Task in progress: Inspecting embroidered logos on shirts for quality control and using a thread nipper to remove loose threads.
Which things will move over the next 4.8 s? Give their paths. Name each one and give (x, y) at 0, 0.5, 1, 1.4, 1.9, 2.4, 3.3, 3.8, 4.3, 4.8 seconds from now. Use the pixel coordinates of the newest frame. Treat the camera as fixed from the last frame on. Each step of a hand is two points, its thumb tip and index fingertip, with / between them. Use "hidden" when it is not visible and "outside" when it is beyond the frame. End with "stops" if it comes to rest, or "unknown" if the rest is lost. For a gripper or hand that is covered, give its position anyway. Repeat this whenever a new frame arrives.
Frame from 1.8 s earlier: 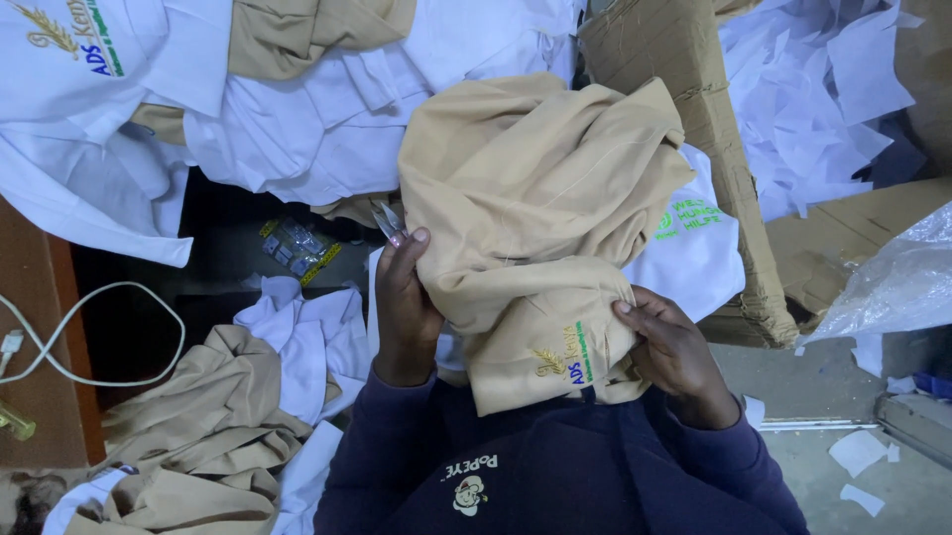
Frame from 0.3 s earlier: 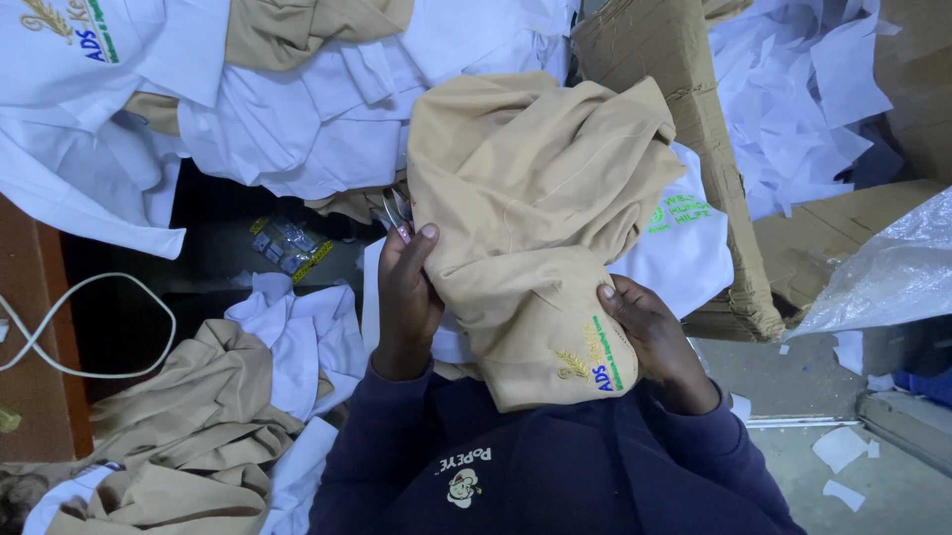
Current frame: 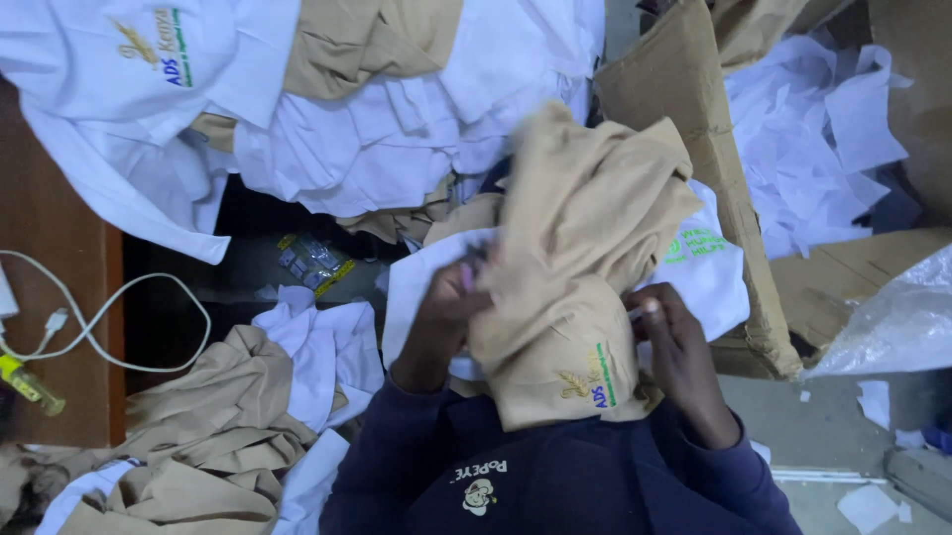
beige embroidered shirt: (573, 267) (608, 270) (572, 355) (532, 326) (519, 309) (525, 324) (681, 327) stops
white ADS Kenya embroidered shirt: (164, 59) (164, 59) (164, 59) (164, 59) (76, 16) (119, 102) (242, 126) (524, 198) (584, 215) (582, 213)
metal thread nipper: (469, 275) (574, 393) (255, 310) (357, 267) (186, 85) (394, 277) hidden hidden hidden (557, 290)
left hand: (501, 298)/(501, 271) (575, 419)/(621, 381) (314, 315)/(322, 288) (373, 263)/(374, 261) (209, 97)/(117, 60) (365, 245)/(357, 219) (307, 284)/(294, 240) (483, 238)/(500, 223) (524, 362)/(558, 324) (542, 298)/(546, 297)
right hand: (651, 298)/(633, 305) (646, 226)/(632, 199) (582, 449)/(562, 361) (514, 375)/(507, 302) (498, 349)/(481, 316) (515, 316)/(491, 304) (514, 214)/(509, 198) (679, 336)/(652, 301) (623, 409)/(607, 381) (598, 393)/(579, 350)

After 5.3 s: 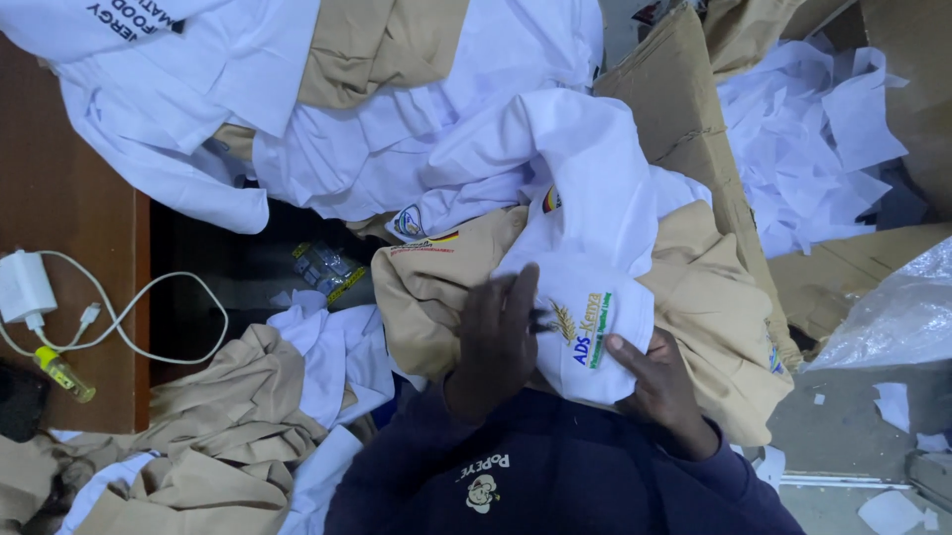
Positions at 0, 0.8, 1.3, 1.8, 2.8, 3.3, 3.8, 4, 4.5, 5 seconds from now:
metal thread nipper: (537, 320) (567, 346) (566, 353) (568, 352) (579, 350) stops
left hand: (537, 298)/(538, 268) (569, 366)/(574, 326) (561, 369)/(568, 330) (564, 364)/(574, 334) (572, 365)/(580, 336) (573, 368)/(583, 334) (570, 366)/(584, 334) (570, 366)/(582, 336) (571, 366)/(586, 340) (572, 365)/(590, 336)
right hand: (601, 332)/(597, 338) (598, 331)/(594, 340) (606, 330)/(596, 333) (600, 333)/(591, 332) (611, 330)/(617, 334) (611, 332)/(616, 339) (613, 334)/(620, 349) (614, 335)/(622, 349) (612, 330)/(611, 337) (614, 336)/(612, 343)

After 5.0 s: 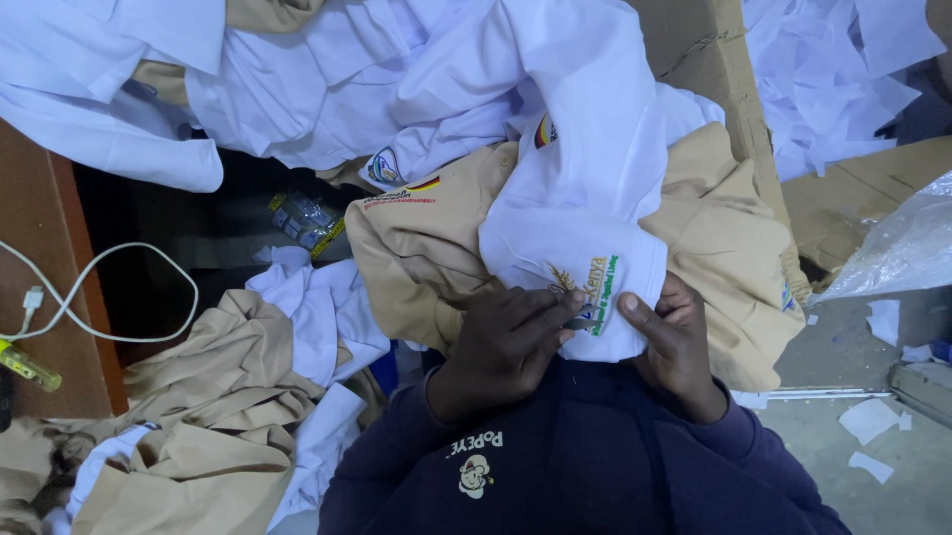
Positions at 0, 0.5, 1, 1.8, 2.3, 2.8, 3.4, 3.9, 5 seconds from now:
right hand: (619, 292)/(616, 299) (616, 291)/(617, 301) (617, 294)/(618, 305) (615, 294)/(617, 306) (618, 295)/(622, 308) (617, 297)/(618, 309) (613, 303)/(615, 315) (611, 316)/(615, 327) (611, 310)/(611, 319)

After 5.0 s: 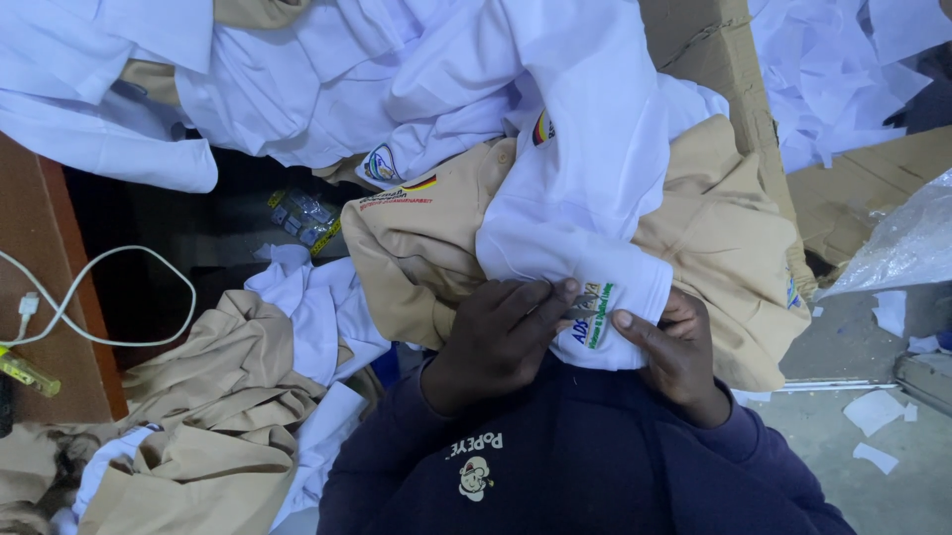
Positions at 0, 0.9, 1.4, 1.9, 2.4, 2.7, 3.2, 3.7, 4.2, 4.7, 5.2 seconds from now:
left hand: (568, 319)/(582, 288) (571, 322)/(585, 286) (568, 317)/(585, 289) (556, 313)/(579, 287) (495, 408)/(528, 328) (450, 351)/(462, 326) (578, 311)/(583, 262) (581, 314)/(584, 264) (571, 303)/(589, 266) stops
right hand: (611, 311)/(611, 321) (610, 311)/(609, 321) (610, 312)/(608, 325) (607, 312)/(607, 322) (615, 304)/(615, 297) (610, 302)/(617, 302) (616, 298)/(622, 299) (613, 302)/(619, 304) (611, 307)/(614, 309) (611, 312)/(614, 317) (600, 317)/(605, 312)

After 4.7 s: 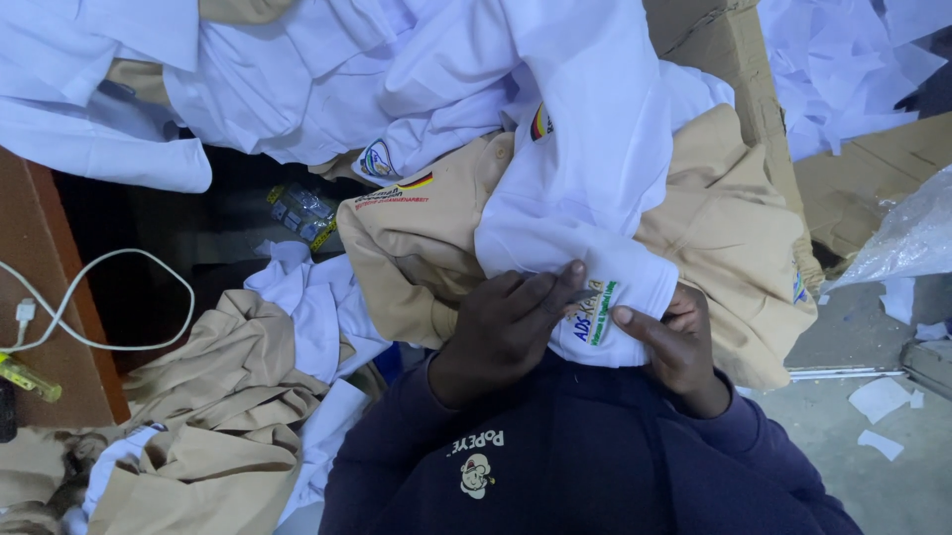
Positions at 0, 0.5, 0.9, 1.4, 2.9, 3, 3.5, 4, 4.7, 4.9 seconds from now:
metal thread nipper: (580, 296) (580, 297) (564, 296) stops
left hand: (570, 306)/(588, 266) (573, 305)/(586, 259) (564, 316)/(564, 265) (567, 324)/(564, 290) (558, 322)/(563, 296) (553, 321)/(558, 295) (556, 315)/(564, 290) stops
right hand: (611, 311)/(614, 316) (600, 316)/(605, 311) (624, 276)/(614, 259) (637, 273)/(626, 262) (638, 285)/(625, 273) (634, 284)/(620, 272) (624, 285)/(607, 273) stops

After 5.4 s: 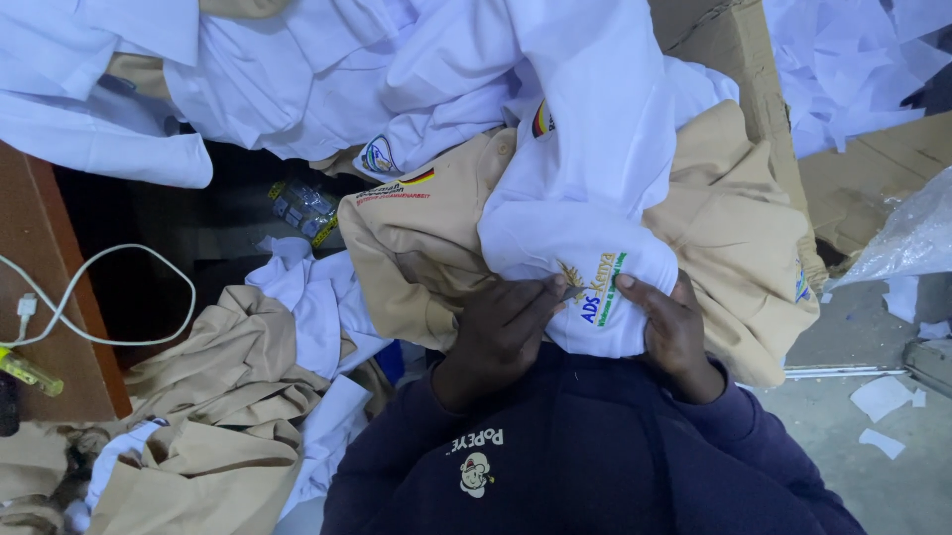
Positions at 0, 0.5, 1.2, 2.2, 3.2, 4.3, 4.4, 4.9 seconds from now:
right hand: (630, 279)/(614, 263) (626, 283)/(610, 264) (624, 283)/(606, 262) (626, 285)/(611, 260) (629, 292)/(614, 256) (624, 296)/(611, 252) (627, 295)/(615, 252) (619, 295)/(609, 260)

